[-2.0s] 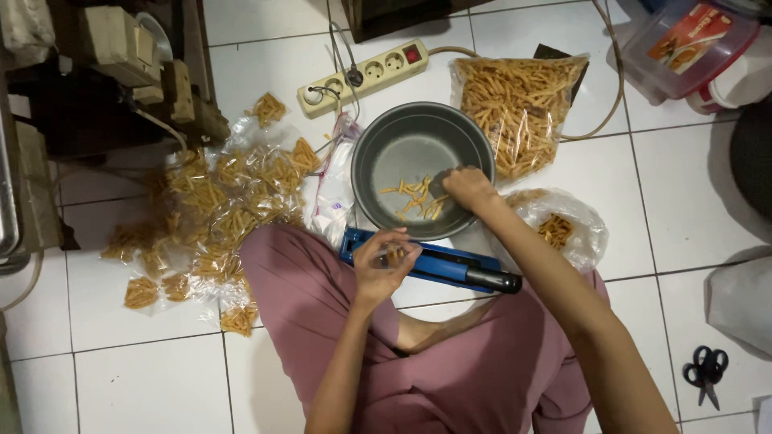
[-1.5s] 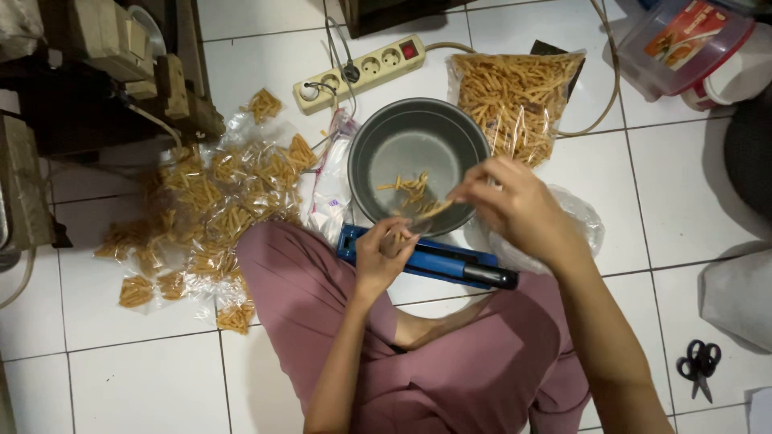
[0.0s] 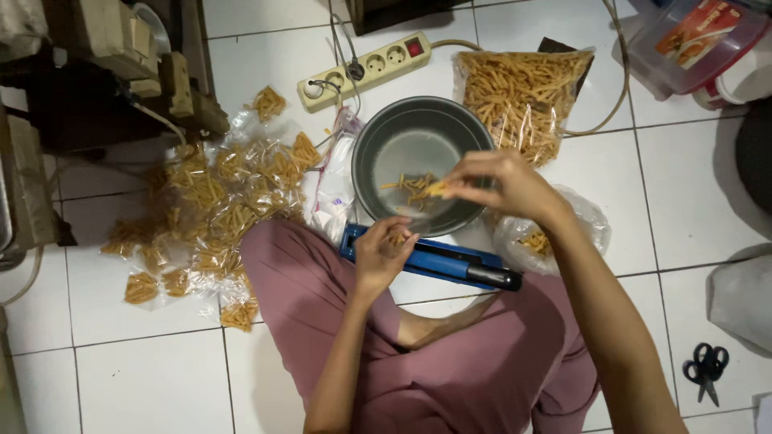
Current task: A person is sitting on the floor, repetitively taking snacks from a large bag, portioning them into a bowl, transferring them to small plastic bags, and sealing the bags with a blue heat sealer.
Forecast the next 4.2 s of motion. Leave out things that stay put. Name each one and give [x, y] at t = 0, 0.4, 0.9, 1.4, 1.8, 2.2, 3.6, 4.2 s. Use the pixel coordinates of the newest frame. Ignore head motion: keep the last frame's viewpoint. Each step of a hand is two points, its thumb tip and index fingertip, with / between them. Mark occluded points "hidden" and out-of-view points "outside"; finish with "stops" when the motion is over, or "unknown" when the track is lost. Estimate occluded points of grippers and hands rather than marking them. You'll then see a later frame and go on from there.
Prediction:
pinch of yellow snack sticks: [437, 188] [415, 239] hidden hidden hidden hidden hidden hidden
curved yellow snack stick: hidden hidden hidden [430, 188] [433, 214] hidden hidden hidden
few yellow snack sticks: hidden hidden hidden hidden [426, 184] [426, 184] [416, 228] hidden
right hand: [447, 197]/[447, 190] [436, 242]/[435, 237] [430, 197]/[424, 202] [433, 185]/[436, 180] [456, 199]/[451, 198] [417, 227]/[416, 227] [426, 228]/[418, 215] [409, 240]/[393, 217]

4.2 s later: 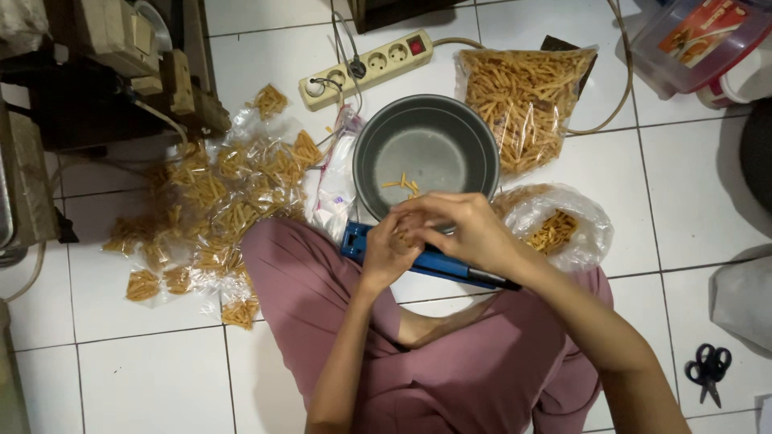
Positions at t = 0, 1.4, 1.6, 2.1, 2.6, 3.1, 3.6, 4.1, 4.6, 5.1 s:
small clear plastic snack bag: [404, 237] [399, 227] [411, 225] [408, 232] [381, 234] [380, 230] [384, 230] [403, 228] [395, 228] [375, 229]
short yellow snack stick: [410, 186] [439, 182] [416, 220] hidden hidden hidden hidden hidden hidden hidden
yellow snack stick: hidden hidden hidden hidden [407, 203] [408, 207] [409, 213] [410, 219] hidden hidden
left hand: [427, 238]/[419, 214] [413, 229]/[409, 204] [425, 228]/[416, 202] [423, 232]/[415, 205] [394, 234]/[386, 212] [392, 231]/[385, 209] [396, 230]/[391, 210] [419, 231]/[410, 204] [412, 233]/[405, 204] [390, 229]/[381, 206]
right hand: [407, 238]/[391, 214] [440, 177]/[440, 159] [422, 212]/[422, 195] [426, 220]/[421, 226] [430, 207]/[433, 204] [406, 212]/[397, 204] [414, 213]/[411, 206] [419, 213]/[420, 210] [417, 218]/[414, 225] [410, 207]/[388, 197]

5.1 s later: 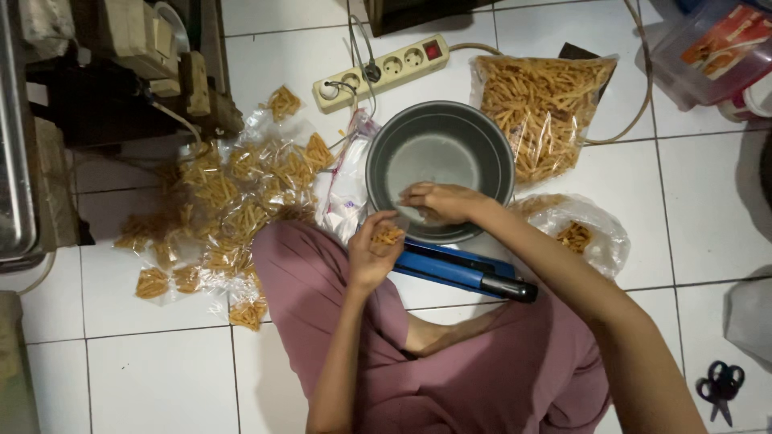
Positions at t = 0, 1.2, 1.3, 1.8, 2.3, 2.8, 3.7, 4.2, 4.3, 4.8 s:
small clear plastic snack bag: [387, 236] [414, 238] [420, 241] [437, 238] [447, 223] [449, 242] [469, 249] [463, 240] stops
left hand: [402, 237]/[394, 214] [427, 240]/[424, 216] [437, 242]/[431, 214] [456, 266]/[464, 220] [456, 233]/[448, 215] [474, 251]/[465, 224] [473, 248]/[471, 226] [472, 245]/[467, 219] [478, 245]/[472, 211] [472, 241]/[464, 219]
right hand: [422, 215]/[400, 203] [452, 215]/[445, 204] [442, 238]/[435, 237] [460, 247]/[474, 242] [485, 239]/[490, 239] [482, 260]/[483, 249] [494, 250]/[500, 247] [495, 241]/[508, 234] [494, 235]/[505, 228] [492, 233]/[505, 226]

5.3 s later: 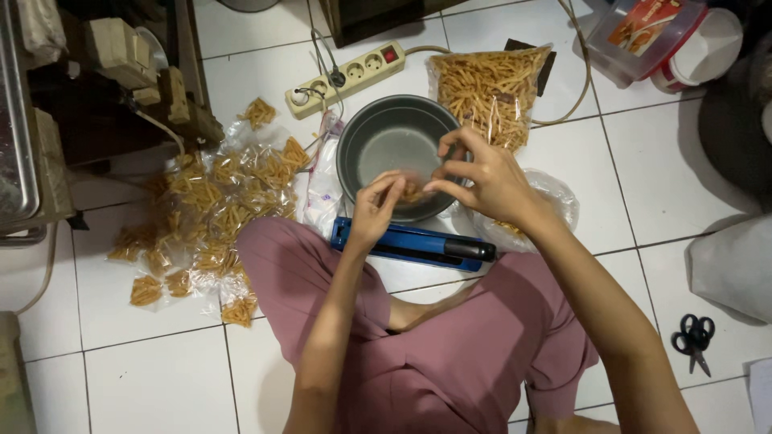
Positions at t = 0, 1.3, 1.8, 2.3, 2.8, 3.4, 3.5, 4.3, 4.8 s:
small clear plastic snack bag: [411, 190] [406, 195] [414, 204] [415, 202] [413, 201] [410, 206] [413, 204] [406, 209] [402, 266]
left hand: [407, 178]/[415, 173] [416, 184]/[412, 177] [404, 188]/[401, 180] [412, 187]/[408, 177] [405, 187]/[397, 173] [404, 191]/[394, 172] [407, 192]/[405, 184] [411, 207]/[406, 197] [416, 275]/[410, 265]
right hand: [431, 185]/[441, 181] [420, 190]/[424, 184] [421, 194]/[423, 183] [413, 193]/[417, 188] [411, 188]/[414, 183] [408, 198]/[410, 192] [411, 196]/[415, 191] [409, 198]/[416, 194] [407, 262]/[422, 267]

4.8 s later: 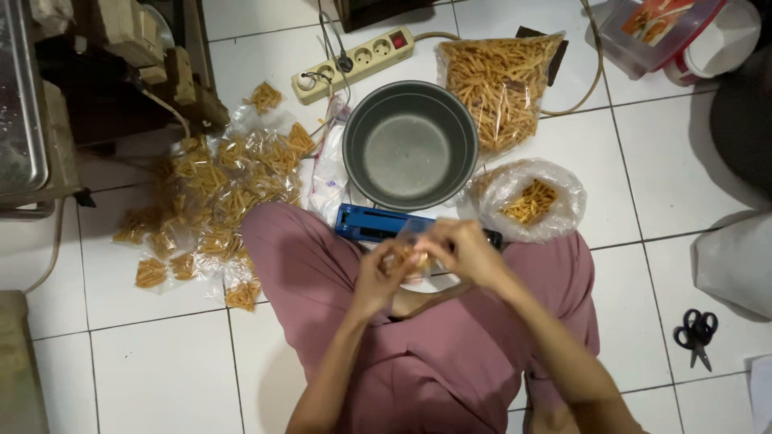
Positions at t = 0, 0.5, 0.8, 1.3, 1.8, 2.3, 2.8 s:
small clear plastic snack bag: [407, 253] [414, 291] [423, 293] [433, 272] [430, 257] stops
left hand: [421, 262]/[415, 252] [425, 288]/[422, 280] [431, 291]/[429, 285] [439, 265]/[436, 265] [436, 250]/[427, 246] stops
right hand: [412, 248]/[426, 254] [414, 288]/[414, 278] [418, 283]/[421, 280] [511, 190]/[508, 222] [458, 228]/[454, 224] stops

